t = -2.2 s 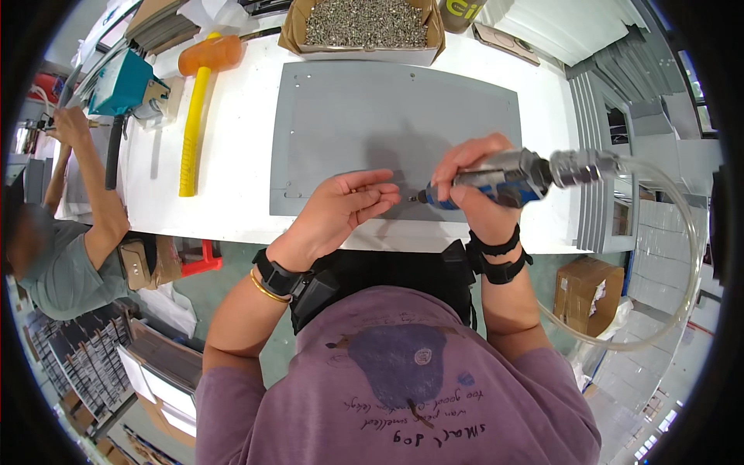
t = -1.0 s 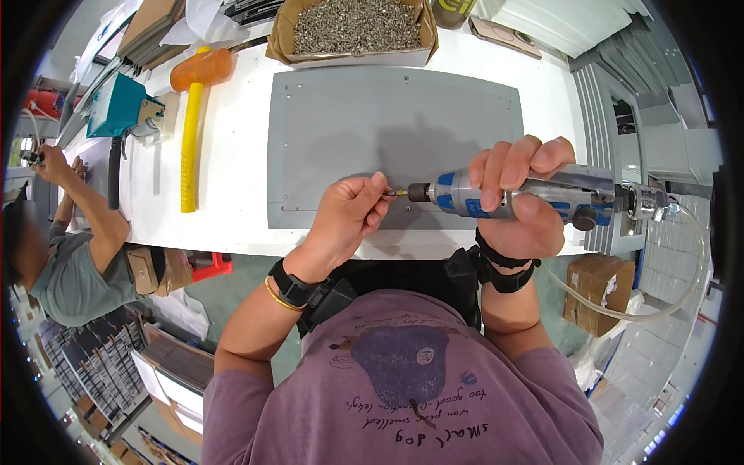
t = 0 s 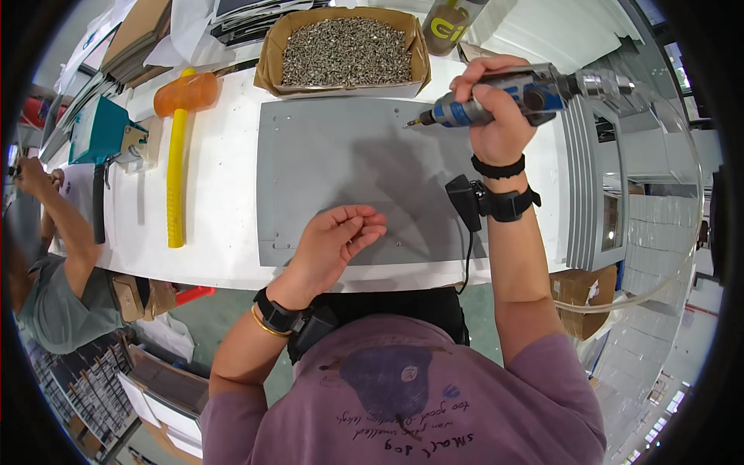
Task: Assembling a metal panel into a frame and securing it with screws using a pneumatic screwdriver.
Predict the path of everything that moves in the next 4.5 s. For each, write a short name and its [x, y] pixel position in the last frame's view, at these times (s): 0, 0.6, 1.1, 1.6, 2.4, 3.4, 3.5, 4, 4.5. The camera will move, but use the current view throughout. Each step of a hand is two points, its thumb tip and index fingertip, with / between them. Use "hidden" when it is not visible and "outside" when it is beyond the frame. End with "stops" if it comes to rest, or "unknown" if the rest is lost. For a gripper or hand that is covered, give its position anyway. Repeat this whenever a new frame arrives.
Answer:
blue and silver pneumatic screwdriver: [509, 98] [476, 74] [451, 53] [471, 61] [542, 200] [577, 128] [572, 122] [559, 107] [558, 107]
small silver screw: [408, 124] [397, 114] stops
small silver screw: hidden hidden hidden hidden [387, 203] [503, 126] stops
left hand: [357, 216]/[373, 213] [365, 210]/[374, 221] [364, 210]/[376, 209] [362, 207]/[368, 216] [377, 193]/[394, 206] [393, 214]/[405, 219] [394, 221]/[404, 231] [401, 229]/[415, 229] [410, 218]/[414, 239]
right hand: [487, 89]/[489, 66] [447, 71]/[444, 54] [415, 63]/[410, 46] [452, 50]/[452, 36] [536, 214]/[549, 165] [561, 115]/[570, 101] [555, 110]/[561, 95] [535, 99]/[539, 85] [541, 97]/[541, 85]

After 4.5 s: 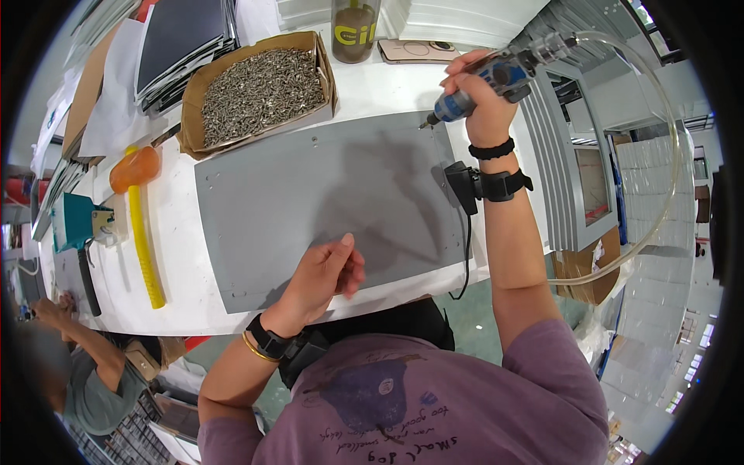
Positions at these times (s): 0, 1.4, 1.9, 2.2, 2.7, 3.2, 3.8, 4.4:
blue and silver pneumatic screwdriver: [488, 84] [479, 221] [532, 120] [516, 110] [499, 91] [507, 92] [522, 240] [510, 280]
small silver screw: hidden [345, 241] [442, 137] [438, 135] [437, 135] hidden hidden hidden
left hand: [350, 245]/[361, 264] [340, 231]/[357, 216] [345, 261]/[353, 236] [346, 274]/[355, 246] [349, 255]/[365, 246] [337, 249]/[348, 239] [358, 240]/[363, 252] [359, 248]/[377, 255]
right hand: [464, 78]/[462, 64] [481, 227]/[493, 183] [505, 108]/[515, 87] [490, 101]/[497, 82] [469, 93]/[469, 80] [484, 88]/[483, 75] [520, 254]/[530, 208] [506, 292]/[525, 250]

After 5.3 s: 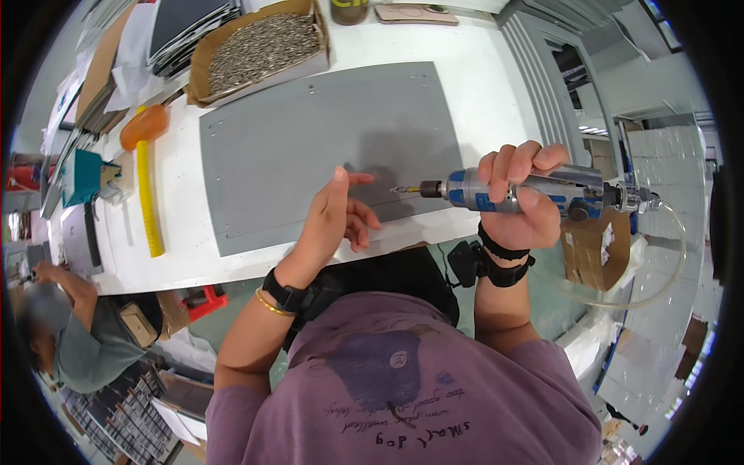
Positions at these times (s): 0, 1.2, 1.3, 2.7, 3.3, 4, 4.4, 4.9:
blue and silver pneumatic screwdriver: [525, 192] [519, 185] [518, 183] [547, 206] [558, 209] [571, 225] [557, 210] [551, 190]
small silver screw: [396, 189] [430, 186] [429, 186] hidden hidden hidden hidden hidden
small silver screw: hidden hidden hidden hidden hidden [408, 186] [406, 186] [462, 178]
left hand: [343, 168]/[375, 187] [415, 235]/[419, 193] [414, 235]/[418, 192] [280, 71]/[271, 65] [289, 54]/[291, 66] [398, 163]/[409, 189] [403, 167]/[408, 195] [414, 212]/[413, 183]
right hand: [529, 199]/[545, 163] [470, 179]/[483, 161] [471, 178]/[483, 159] [507, 209]/[524, 188] [519, 209]/[542, 187] [562, 247]/[590, 215] [554, 230]/[577, 190] [519, 185]/[538, 157]

